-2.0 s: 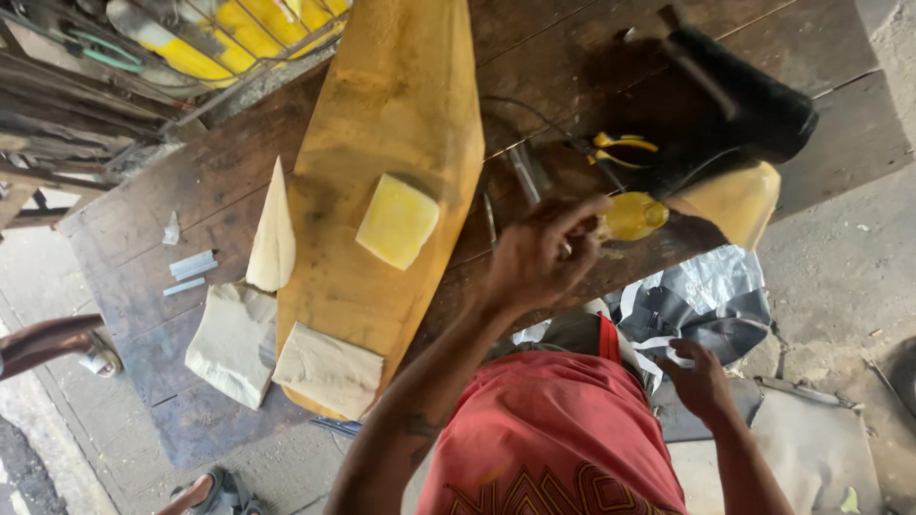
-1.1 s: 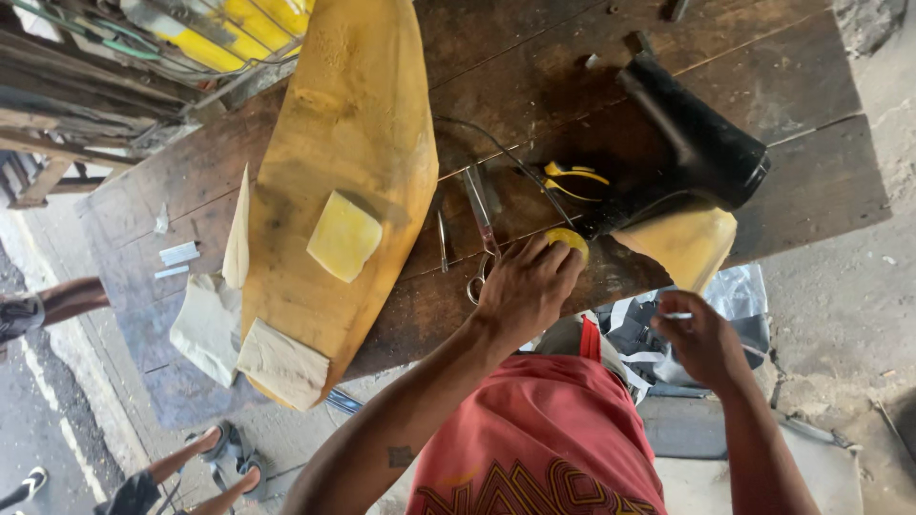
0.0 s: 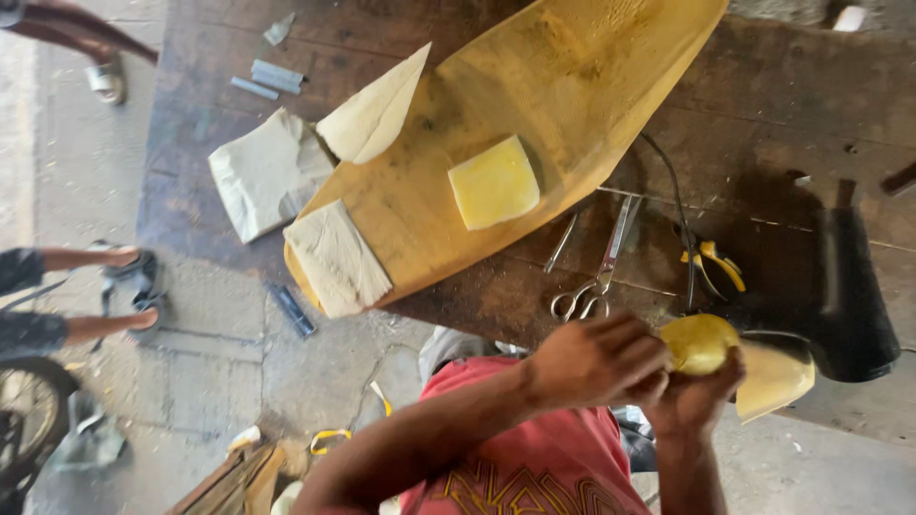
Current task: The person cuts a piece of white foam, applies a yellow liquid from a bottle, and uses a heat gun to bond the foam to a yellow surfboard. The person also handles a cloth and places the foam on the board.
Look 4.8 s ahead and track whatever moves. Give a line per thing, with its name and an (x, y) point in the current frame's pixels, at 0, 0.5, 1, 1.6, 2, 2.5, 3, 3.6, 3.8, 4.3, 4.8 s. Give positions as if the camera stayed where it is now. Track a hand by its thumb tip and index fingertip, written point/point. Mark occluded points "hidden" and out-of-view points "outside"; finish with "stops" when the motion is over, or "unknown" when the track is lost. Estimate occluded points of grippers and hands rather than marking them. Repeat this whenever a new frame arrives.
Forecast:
glass bottle of yellow glue: (697, 345) (832, 18) outside outside (680, 11) (636, 35) (647, 53) (614, 47) (605, 38) (613, 4) (622, 8)
small bottle stopper: hidden (417, 200) (430, 191) (434, 196) (436, 198) (435, 197) (439, 201) (438, 202) (439, 202) (440, 204) (446, 206)
left hand: (660, 374)/(663, 355) (420, 204)/(418, 193) (425, 191)/(430, 192) (433, 202)/(426, 194) (436, 205)/(428, 195) (436, 206)/(426, 195) (441, 210)/(430, 198) (440, 212)/(428, 201) (441, 212)/(430, 201) (442, 214)/(432, 203) (449, 217)/(438, 205)
right hand: (732, 343)/(687, 324) (816, 26)/(838, 16) (669, 12)/outside (685, 24)/outside (633, 59)/outside (615, 70)/(640, 8) (626, 79)/(649, 21) (584, 88)/(608, 28) (583, 81)/(602, 22) (601, 64)/outside (602, 51)/(628, 2)

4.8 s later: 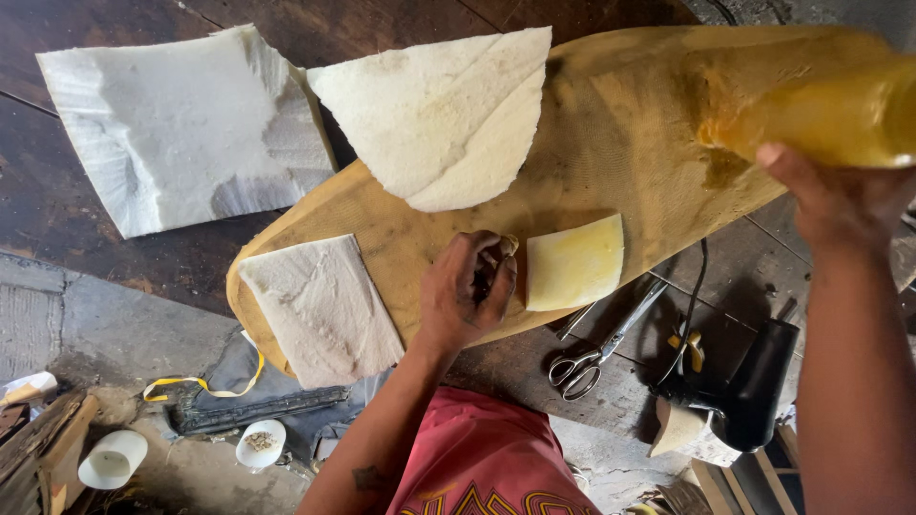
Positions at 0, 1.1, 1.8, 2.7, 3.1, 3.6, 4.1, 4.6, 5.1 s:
glass bottle of yellow glue: (827, 117) (823, 62) (836, 76) (862, 127) (889, 136) (810, 187) (827, 93) (824, 40) (869, 136)
right hand: (770, 147)/(830, 109) (757, 121)/(805, 67) (775, 131)/(817, 69) (795, 173)/(852, 130) (833, 161)/(867, 129) (758, 202)/(828, 145) (756, 133)/(815, 67) (760, 95)/(803, 47) (843, 151)/(822, 153)

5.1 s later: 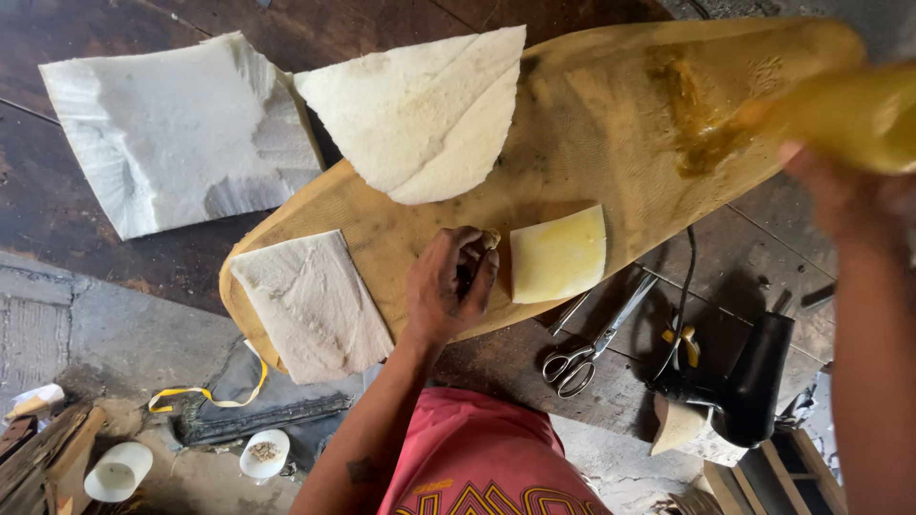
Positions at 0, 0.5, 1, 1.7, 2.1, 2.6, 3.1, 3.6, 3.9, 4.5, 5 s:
glass bottle of yellow glue: (847, 117) (818, 150) (842, 101) (680, 379) (657, 391) (689, 399) (684, 350) (763, 216) (795, 229) (765, 212) (765, 212)
small bottle stopper: (491, 239) (491, 243) (495, 238) (646, 397) (759, 513) (737, 474) (704, 402) (815, 230) (859, 246) (838, 219) (838, 219)
black heat gun: (754, 382) (754, 382) (754, 382) (754, 382) (754, 382) (754, 382) (754, 382) (754, 382) (754, 382) (739, 349) (717, 334)
left hand: (490, 256)/(477, 233) (489, 256)/(478, 234) (491, 250)/(480, 229) (601, 376)/(607, 346) (703, 479)/(710, 454) (690, 451)/(685, 442) (755, 464)/(764, 422) (502, 401)/(493, 374) (441, 393)/(428, 371) (471, 376)/(468, 353) (458, 375)/(467, 359)
right hand: (822, 133)/(804, 138) (773, 166)/(850, 107) (788, 135)/(829, 99) (725, 382)/(670, 350) (706, 407)/(661, 380) (735, 430)/(683, 388) (734, 371)/(695, 346) (781, 247)/(767, 208) (798, 257)/(800, 222) (660, 353)/(652, 353) (698, 357)/(685, 345)

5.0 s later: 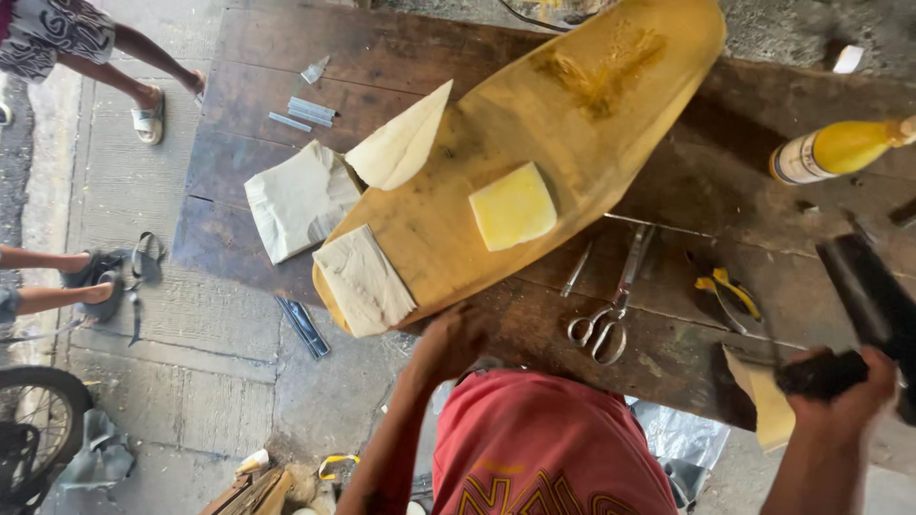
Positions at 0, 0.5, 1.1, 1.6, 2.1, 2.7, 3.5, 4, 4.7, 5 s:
black heat gun: (873, 308) (727, 310) (620, 316) (578, 261) (566, 263) (621, 341) (570, 310) (619, 300) (617, 331) (618, 339)
triangular white foam piece: (402, 140) (402, 140) (417, 135) (307, 417) hidden hidden hidden hidden hidden hidden
long yellow foam board: (522, 164) (522, 164) (522, 164) (522, 164) (522, 164) (529, 187) stops
left hand: (488, 333)/(494, 320) (463, 204)/(474, 195) (381, 166)/(379, 138) (295, 379)/(291, 376) (397, 165)/(388, 154) (442, 158)/(437, 147) (455, 211)/(457, 189) (459, 209)/(459, 186) (532, 241)/(542, 243) (533, 227)/(541, 228)
right hand: (871, 350)/(856, 343) (702, 367)/(728, 348) (601, 354)/(630, 325) (568, 316)/(587, 294) (552, 313)/(581, 297) (598, 374)/(641, 345) (590, 381)/(616, 345) (618, 366)/(645, 338) (616, 399)/(632, 381) (630, 404)/(639, 393)

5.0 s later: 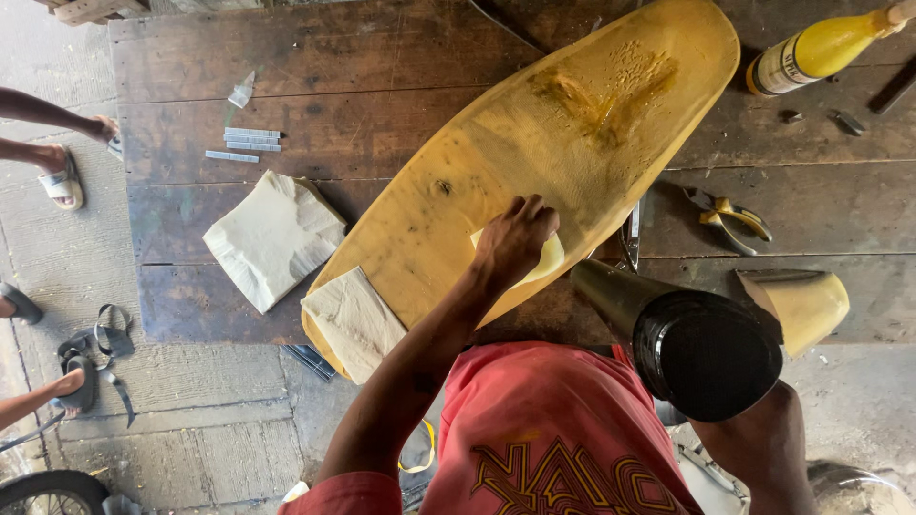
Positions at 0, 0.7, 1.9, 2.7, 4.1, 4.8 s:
black heat gun: (684, 340) (683, 345) (638, 295) (639, 284) (626, 295) (652, 292)
left hand: (541, 227)/(550, 226) (536, 229)/(540, 232) (422, 280)/(382, 251) (326, 338)/(307, 324) (375, 342)/(313, 319) (516, 308)/(468, 228)
right hand: (693, 391)/(698, 377) (677, 393)/(681, 373) (638, 352)/(643, 322) (631, 354)/(633, 320) (617, 353)/(626, 307) (649, 349)/(668, 306)

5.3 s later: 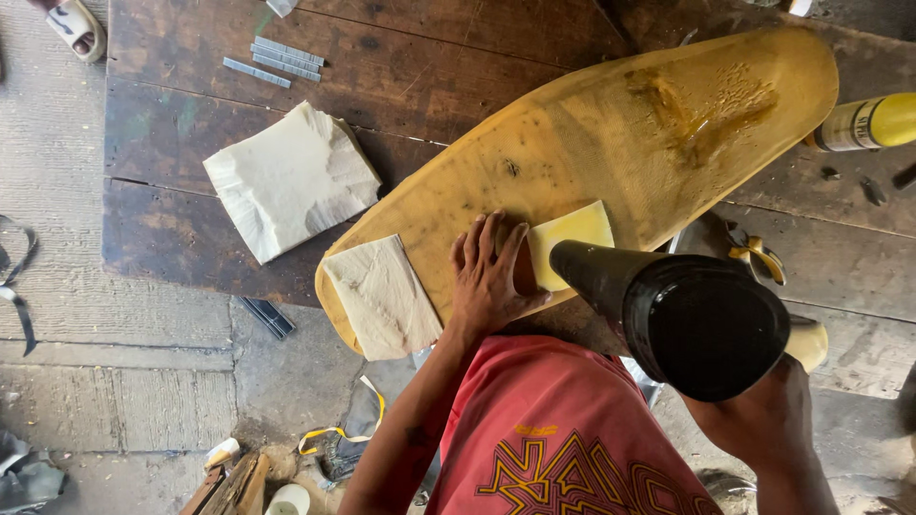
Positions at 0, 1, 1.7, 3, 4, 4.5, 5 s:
black heat gun: (680, 315) (685, 379) (702, 376) (716, 332) (685, 368) (693, 361) (593, 344)
left hand: (547, 298)/(521, 225) (526, 286)/(529, 225) (521, 251)/(515, 215) (492, 234)/(502, 224) (459, 233)/(454, 193) (469, 233)/(465, 198) (414, 211)/(414, 212)
right hand: (674, 368)/(696, 341) (683, 431)/(729, 390) (690, 428)/(746, 392) (683, 385)/(702, 359) (671, 422)/(696, 399) (683, 421)/(709, 399) (619, 394)/(649, 362)

